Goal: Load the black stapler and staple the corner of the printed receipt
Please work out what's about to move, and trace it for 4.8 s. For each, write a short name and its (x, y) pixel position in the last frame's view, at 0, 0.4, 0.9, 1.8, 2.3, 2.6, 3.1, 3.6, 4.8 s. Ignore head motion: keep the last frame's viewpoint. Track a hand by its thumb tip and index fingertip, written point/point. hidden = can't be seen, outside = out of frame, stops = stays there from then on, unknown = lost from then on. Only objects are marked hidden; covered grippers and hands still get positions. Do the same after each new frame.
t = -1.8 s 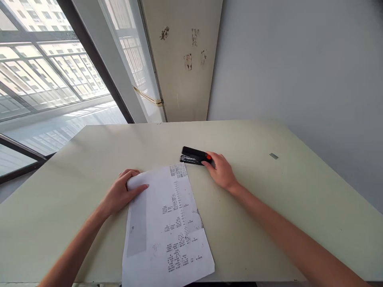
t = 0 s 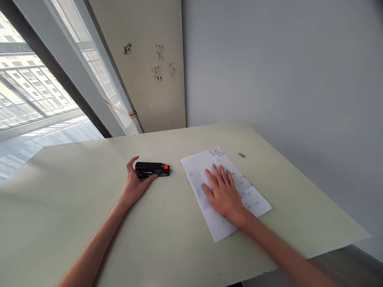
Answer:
black stapler: (153, 170) (152, 175) (163, 183) (160, 187) (161, 188) (162, 188) (162, 189) (158, 195) (157, 190)
printed paper receipt: (223, 190) (218, 177) (214, 179) stops
strip of staples: hidden hidden hidden hidden hidden hidden (134, 200) (126, 200) hidden
left hand: (156, 174)/(139, 158) (152, 180)/(142, 166) (159, 189)/(153, 171) (143, 198)/(143, 186) (150, 198)/(150, 193) (150, 200)/(150, 193) (113, 179)/(120, 181) (103, 179)/(120, 179) (132, 191)/(141, 179)
right hand: (204, 185)/(206, 170) (201, 172)/(204, 160) (180, 176)/(178, 176) (172, 174)/(172, 181) (174, 175)/(174, 182) (173, 176)/(174, 181) (172, 177)/(173, 181) (159, 201)/(165, 198) (158, 197)/(168, 197)

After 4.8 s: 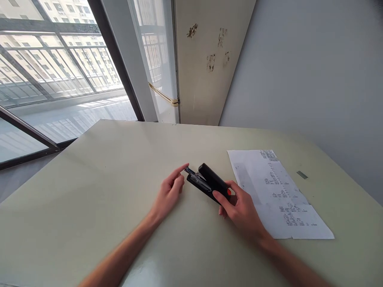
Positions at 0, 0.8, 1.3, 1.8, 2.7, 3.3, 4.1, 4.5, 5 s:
black stapler: (212, 184) (182, 150) (174, 142) stops
printed paper receipt: (276, 191) (276, 191) (276, 191) (276, 191) (276, 191) (276, 191) (276, 191) (225, 188) (214, 189)
strip of staples: (302, 175) (302, 175) (302, 175) (302, 175) (302, 175) (302, 175) (273, 168) (235, 171) (222, 171)
strip of staples: hidden (171, 183) (175, 186) (234, 179) (315, 185) stops
left hand: (186, 178)/(191, 167) (162, 167)/(175, 164) (166, 167)/(182, 166) (178, 167)/(195, 173) (179, 168)/(190, 170) (181, 168)/(192, 171) (183, 168)/(192, 174) (186, 170)/(191, 176) (204, 193)/(205, 186)
right hand: (214, 192)/(218, 194) (185, 153)/(188, 151) (180, 183)/(172, 177) (238, 186)/(236, 181) (286, 181)/(284, 183) (298, 170)/(306, 164) (276, 172)/(275, 168) (253, 181)/(250, 170) (243, 191)/(235, 179)

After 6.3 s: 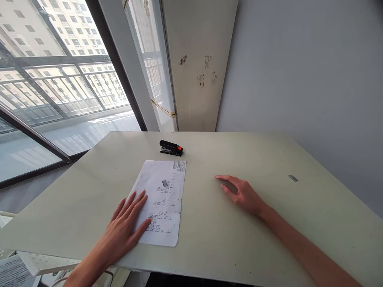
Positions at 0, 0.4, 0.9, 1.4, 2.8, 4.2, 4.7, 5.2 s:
black stapler: (171, 148) (171, 148) (172, 148) (208, 163) (225, 181) stops
left hand: (148, 222)/(148, 196) (165, 168)/(165, 154) (173, 148)/(172, 145) (207, 164)/(203, 157) (204, 188)/(206, 179) (176, 173)/(177, 171) (166, 183)/(166, 181) (167, 180)/(164, 181)
right hand: (224, 186)/(216, 178) (225, 186)/(216, 179) (228, 181)/(221, 177) (239, 168)/(235, 169) (239, 168)/(234, 171) (227, 184)/(227, 178) stops

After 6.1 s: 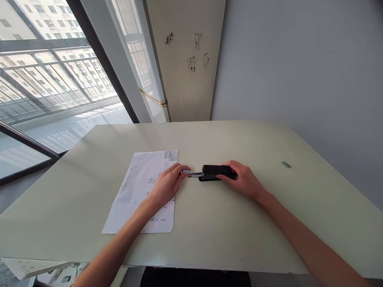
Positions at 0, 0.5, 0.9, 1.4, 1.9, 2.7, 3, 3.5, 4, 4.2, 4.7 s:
strip of staples: (186, 171) (191, 173) (191, 173) (192, 174) (191, 174) (196, 172) stops
left hand: (186, 172)/(190, 172) (193, 173)/(196, 174) (193, 174)/(196, 172) (191, 176)/(194, 173) (193, 175)/(192, 175) (195, 172)/(192, 174) (190, 168)/(192, 168) (193, 173)/(195, 172) stops

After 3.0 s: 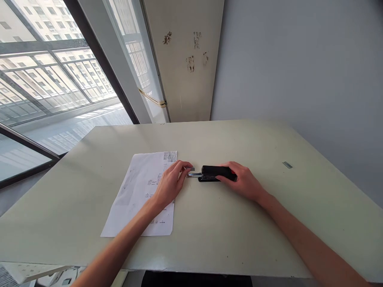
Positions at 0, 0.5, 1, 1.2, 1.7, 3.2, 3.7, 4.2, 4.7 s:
black stapler: (217, 174) (217, 174) (217, 174) (218, 173) (218, 174) (219, 177) (211, 191) (214, 181) (220, 179)
printed paper receipt: (145, 192) (145, 192) (145, 192) (145, 192) (145, 192) (145, 192) (145, 192) (151, 193) (158, 225)
strip of staples: (194, 174) (195, 175) (195, 174) (194, 174) (195, 174) (196, 184) hidden hidden hidden
left hand: (189, 169)/(192, 170) (192, 175)/(195, 173) (193, 174)/(195, 174) (192, 174)/(195, 173) (193, 173)/(195, 172) (193, 188)/(191, 185) (201, 201)/(197, 193) (168, 159)/(164, 155) (174, 169)/(167, 170)
right hand: (218, 176)/(217, 171) (219, 176)/(218, 171) (218, 176)/(218, 171) (219, 176)/(218, 171) (219, 176)/(218, 171) (218, 180)/(219, 174) (209, 195)/(210, 189) (212, 184)/(215, 179) (218, 182)/(219, 176)

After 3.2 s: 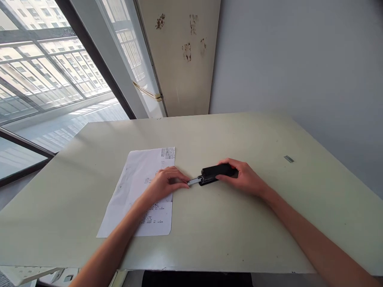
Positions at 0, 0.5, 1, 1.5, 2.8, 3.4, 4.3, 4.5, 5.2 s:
black stapler: (218, 173) (210, 189) (214, 178) (219, 176) (218, 171) (216, 171) stops
printed paper receipt: (142, 190) (142, 190) (147, 192) (155, 224) (176, 218) (188, 217) (192, 215) stops
left hand: (191, 185)/(190, 183) (200, 200)/(196, 191) (164, 156)/(160, 152) (171, 166)/(164, 168) (196, 203)/(201, 183) (207, 201)/(211, 183) stops
right hand: (217, 176)/(218, 170) (208, 193)/(209, 186) (211, 181)/(214, 176) (217, 179)/(218, 172) (213, 148)/(211, 155) (204, 153)/(205, 156) (204, 154)/(204, 157) (204, 154)/(204, 157) (202, 158)/(201, 154)

